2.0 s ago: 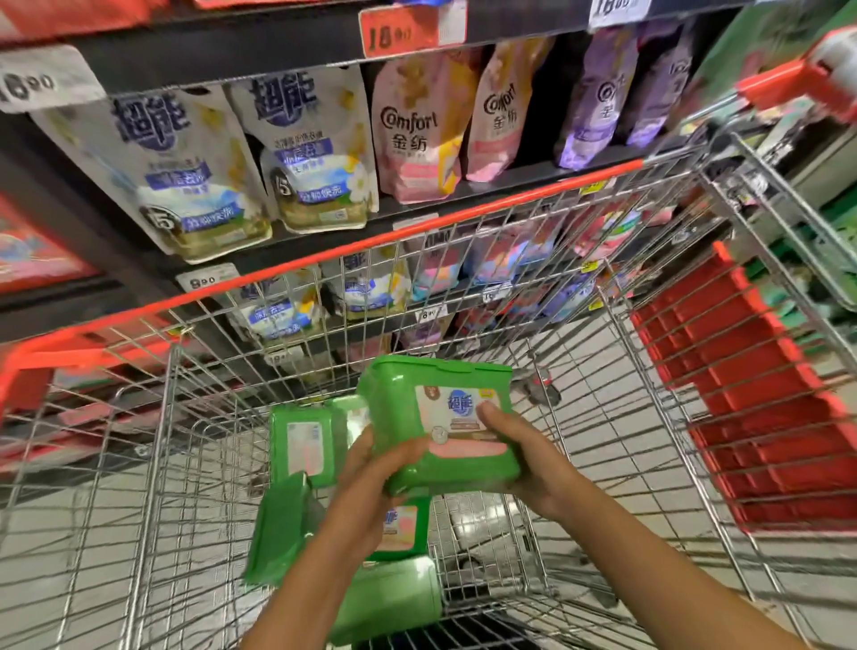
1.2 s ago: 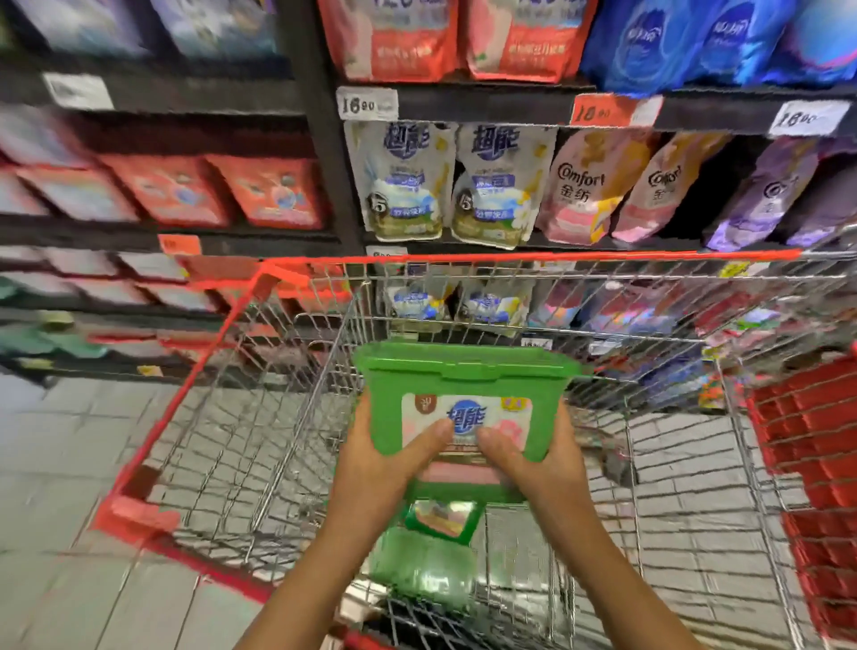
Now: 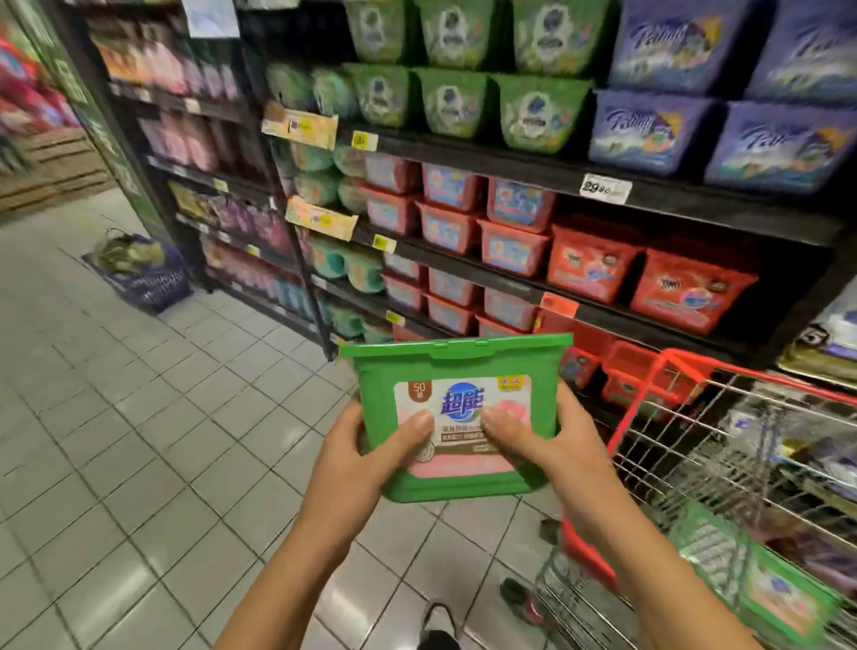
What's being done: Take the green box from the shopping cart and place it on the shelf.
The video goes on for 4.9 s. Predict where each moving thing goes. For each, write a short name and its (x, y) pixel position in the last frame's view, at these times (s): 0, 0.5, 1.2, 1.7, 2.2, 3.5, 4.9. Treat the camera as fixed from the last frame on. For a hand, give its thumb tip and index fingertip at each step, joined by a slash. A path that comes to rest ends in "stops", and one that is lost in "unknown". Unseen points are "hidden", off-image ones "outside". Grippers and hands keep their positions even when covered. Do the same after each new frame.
green detergent pod box: (459, 415) (424, 173) outside outside outside outside hidden
left hand: (432, 412)/(415, 389) (394, 156)/(396, 162) outside outside outside outside (460, 321)/(466, 319)
right hand: (490, 411)/(498, 367) (440, 161)/(455, 152) outside outside outside outside (441, 393)/(446, 375)

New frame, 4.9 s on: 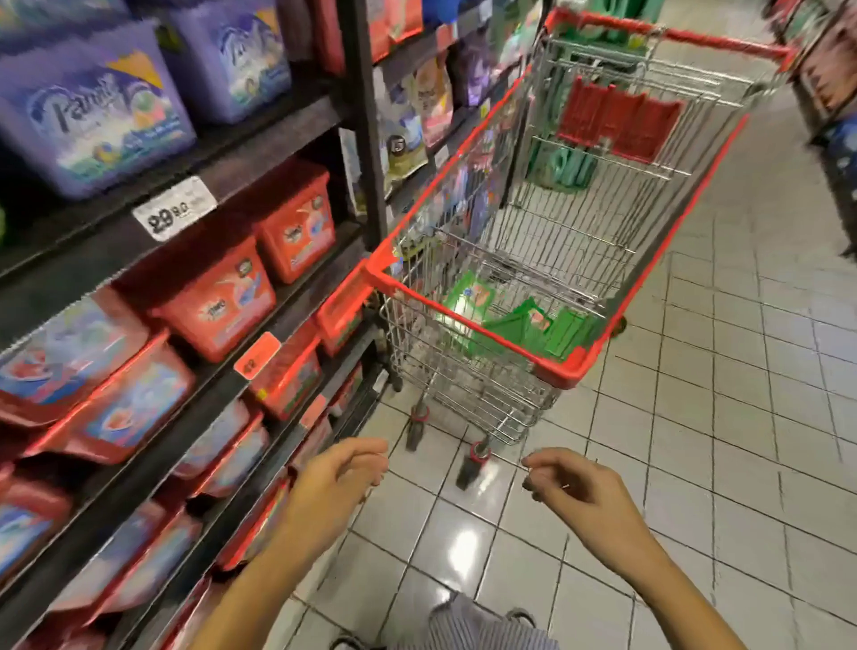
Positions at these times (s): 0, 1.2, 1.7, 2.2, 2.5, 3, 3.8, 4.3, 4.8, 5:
green detergent pod box: (568, 335) (568, 335) (568, 335) (568, 335) (565, 338) (572, 310) (561, 241) (561, 208) (594, 155) (613, 171)
left hand: (386, 463)/(390, 451) (592, 152)/(602, 142) unknown
right hand: (532, 480)/(518, 470) (686, 143)/(683, 133) (569, 211)/(567, 208) (573, 307)/(569, 307) (574, 329)/(563, 331) (588, 292)/(563, 295) (551, 228)/(544, 247) (563, 196)/(545, 209) (592, 147)/(569, 160) (605, 160)/(578, 171)

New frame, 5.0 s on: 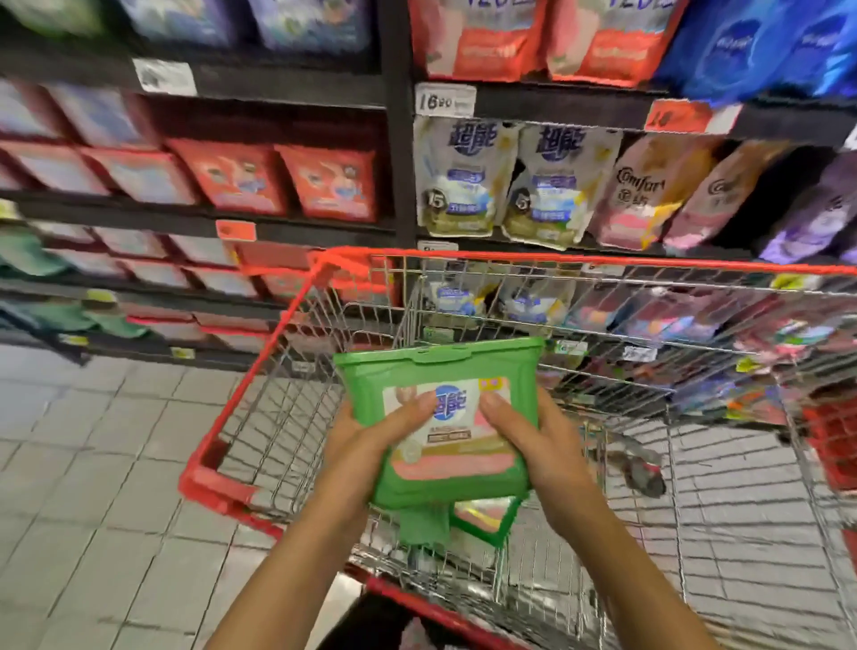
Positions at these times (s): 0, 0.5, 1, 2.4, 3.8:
green detergent pod box: (446, 422) (79, 529) outside outside outside
left hand: (441, 420)/(421, 383) outside/(15, 506) outside outside outside
right hand: (486, 406)/(483, 384) (102, 499)/(130, 459) outside outside outside

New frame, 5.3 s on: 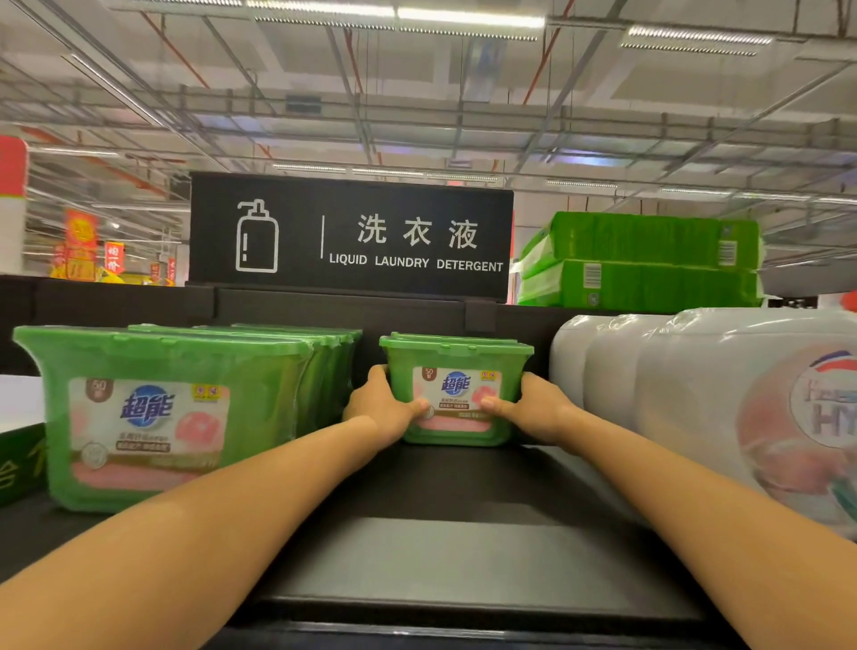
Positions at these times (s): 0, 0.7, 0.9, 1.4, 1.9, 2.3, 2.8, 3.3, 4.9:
green detergent pod box: (455, 390) (459, 393) (447, 408) (447, 408) hidden hidden hidden hidden hidden
left hand: (426, 400)/(393, 372) (407, 402)/(399, 378) (435, 405)/(453, 390) outside unknown
right hand: (478, 398)/(490, 387) (520, 401)/(528, 399) (548, 414)/(534, 411) unknown

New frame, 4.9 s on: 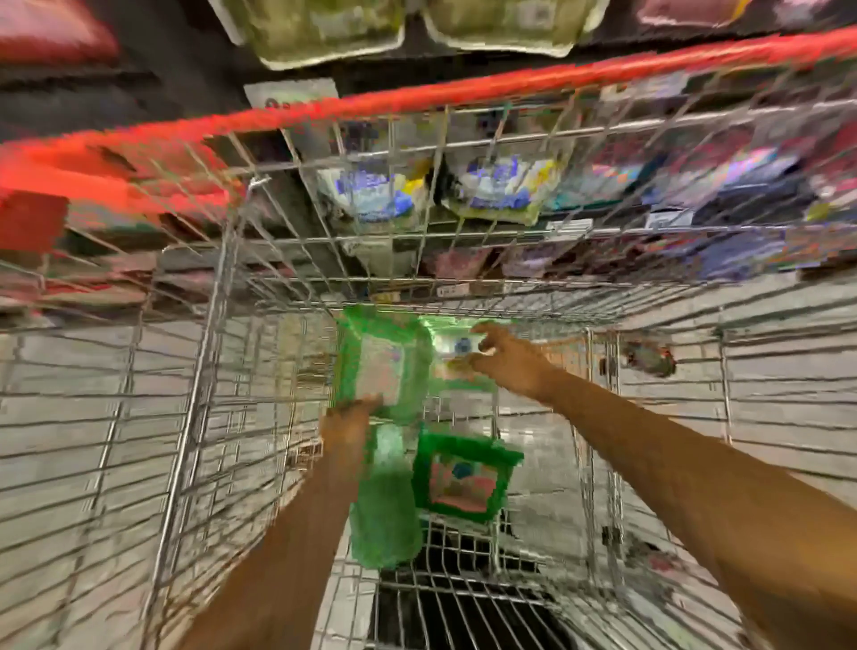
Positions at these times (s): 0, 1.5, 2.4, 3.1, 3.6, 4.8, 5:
green detergent pod box: (382, 366) (486, 391) (643, 502) outside hidden hidden hidden
left hand: (370, 405)/(366, 414) (556, 406)/(527, 399) outside/(563, 500) outside/(563, 472) unknown
right hand: (467, 355)/(472, 334) (486, 471)/(521, 395) (732, 502)/(603, 408) unknown

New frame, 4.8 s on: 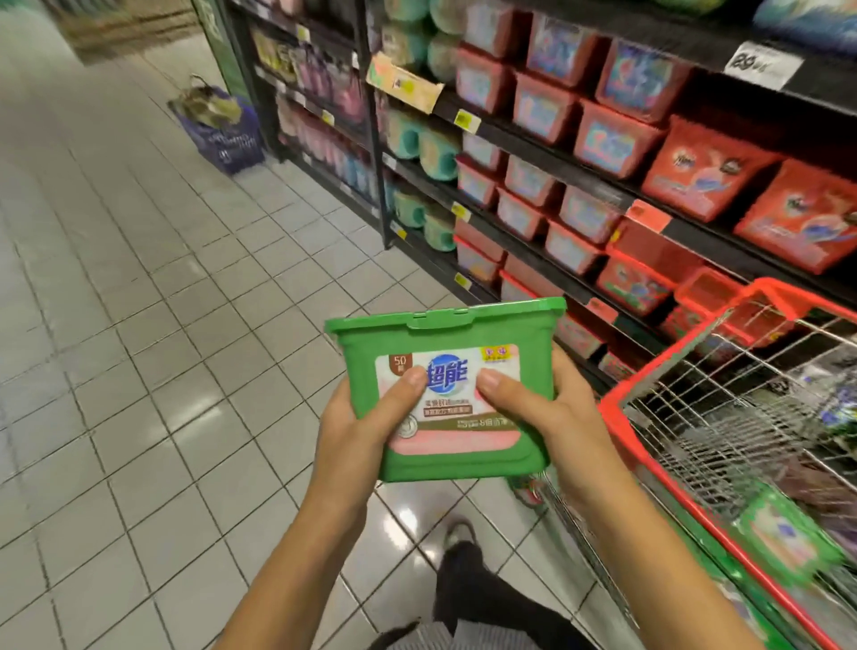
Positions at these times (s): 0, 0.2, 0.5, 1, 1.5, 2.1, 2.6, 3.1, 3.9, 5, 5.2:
green detergent pod box: (449, 391) (438, 314) (438, 207) (480, 63) outside outside outside outside outside outside outside
left hand: (426, 385)/(420, 368) (411, 296)/(413, 293) (418, 172)/(420, 180) (464, 37)/(470, 45) outside outside outside outside outside outside outside
right hand: (484, 390)/(492, 347) (464, 306)/(474, 279) (461, 183)/(474, 172) (496, 44)/(522, 41) outside outside outside outside outside outside outside

